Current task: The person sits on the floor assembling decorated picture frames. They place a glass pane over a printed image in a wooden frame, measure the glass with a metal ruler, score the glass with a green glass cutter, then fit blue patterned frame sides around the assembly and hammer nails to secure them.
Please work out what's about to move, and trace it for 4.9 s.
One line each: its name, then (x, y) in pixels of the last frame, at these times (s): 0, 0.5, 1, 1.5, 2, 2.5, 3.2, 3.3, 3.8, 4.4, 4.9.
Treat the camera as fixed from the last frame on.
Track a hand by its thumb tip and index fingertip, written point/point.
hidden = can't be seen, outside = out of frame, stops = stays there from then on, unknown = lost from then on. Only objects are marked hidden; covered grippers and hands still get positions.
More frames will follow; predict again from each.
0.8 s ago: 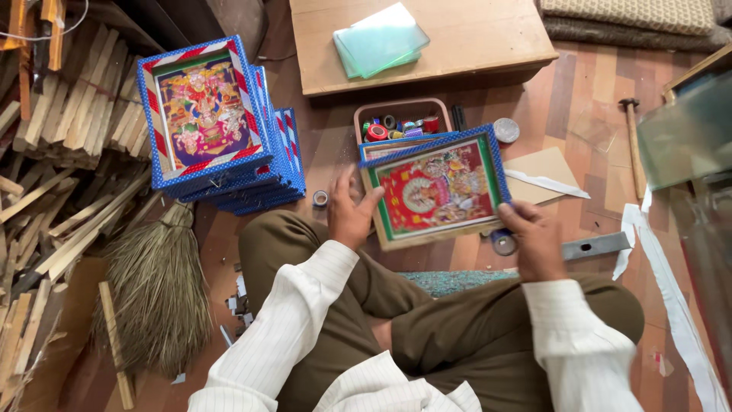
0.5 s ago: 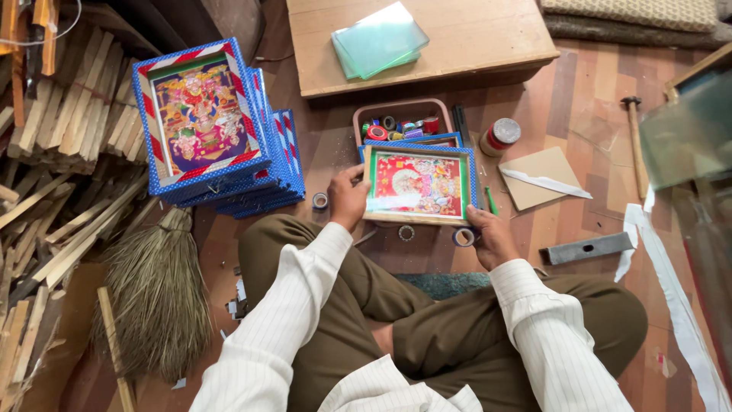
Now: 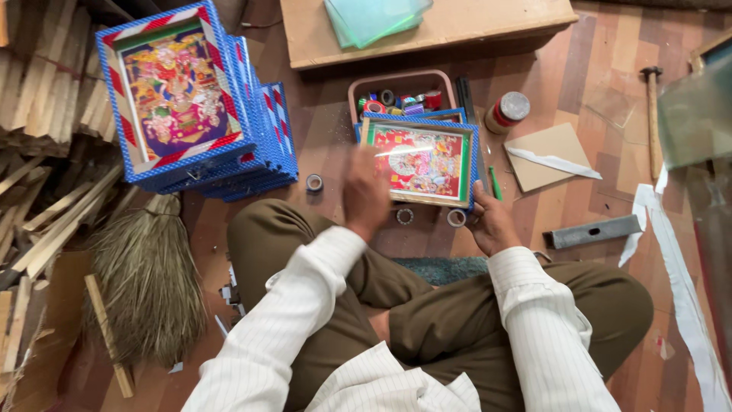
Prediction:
picture frame with red print, green border and blue dotted edges: (419, 160) (417, 157) (416, 157) (417, 157) (419, 159) (420, 158) (418, 158) (419, 159) (417, 160) (423, 170) (447, 183)
small roll of blue dotted tape: (456, 217) (461, 216) (353, 206) hidden hidden hidden hidden hidden hidden hidden hidden
left hand: (385, 173)/(382, 152) (454, 247)/(458, 223) (361, 211)/(345, 210) (360, 195)/(349, 186) (360, 191)/(354, 186) (360, 188)/(353, 185) (358, 188)/(352, 185) (358, 189)/(351, 186) (358, 188)/(351, 189) (372, 208)/(372, 211) (416, 239)/(416, 238)
right hand: (479, 184)/(466, 189) (470, 186)/(463, 189) (468, 188)/(467, 192) (481, 199)/(480, 193) (472, 208)/(475, 203) (469, 206)/(476, 203) (469, 205)/(479, 195) (469, 206)/(479, 195) (472, 201)/(475, 194) (399, 208)/(424, 206) (432, 220)/(438, 203)

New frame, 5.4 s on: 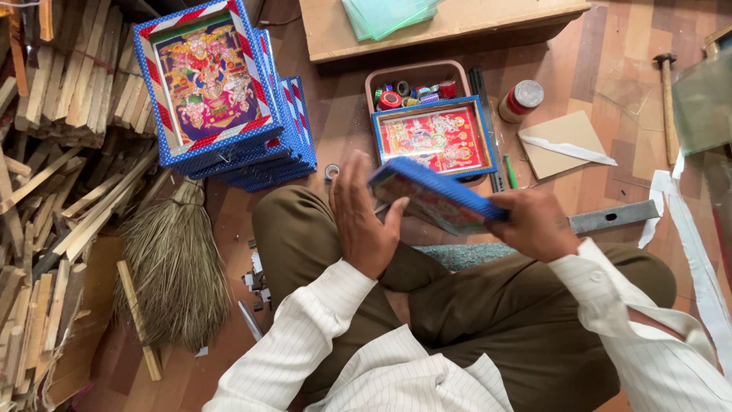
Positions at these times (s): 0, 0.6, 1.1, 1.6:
picture frame with red print, green border and blue dotted edges: (437, 197) (423, 219) (426, 226) (427, 224)
left hand: (405, 199)/(370, 157) (451, 218)/(442, 218) (453, 218)/(437, 221) (452, 213)/(437, 215)
right hand: (487, 222)/(485, 207) (463, 238)/(465, 220) (475, 221)/(478, 227) (452, 247)/(458, 217)

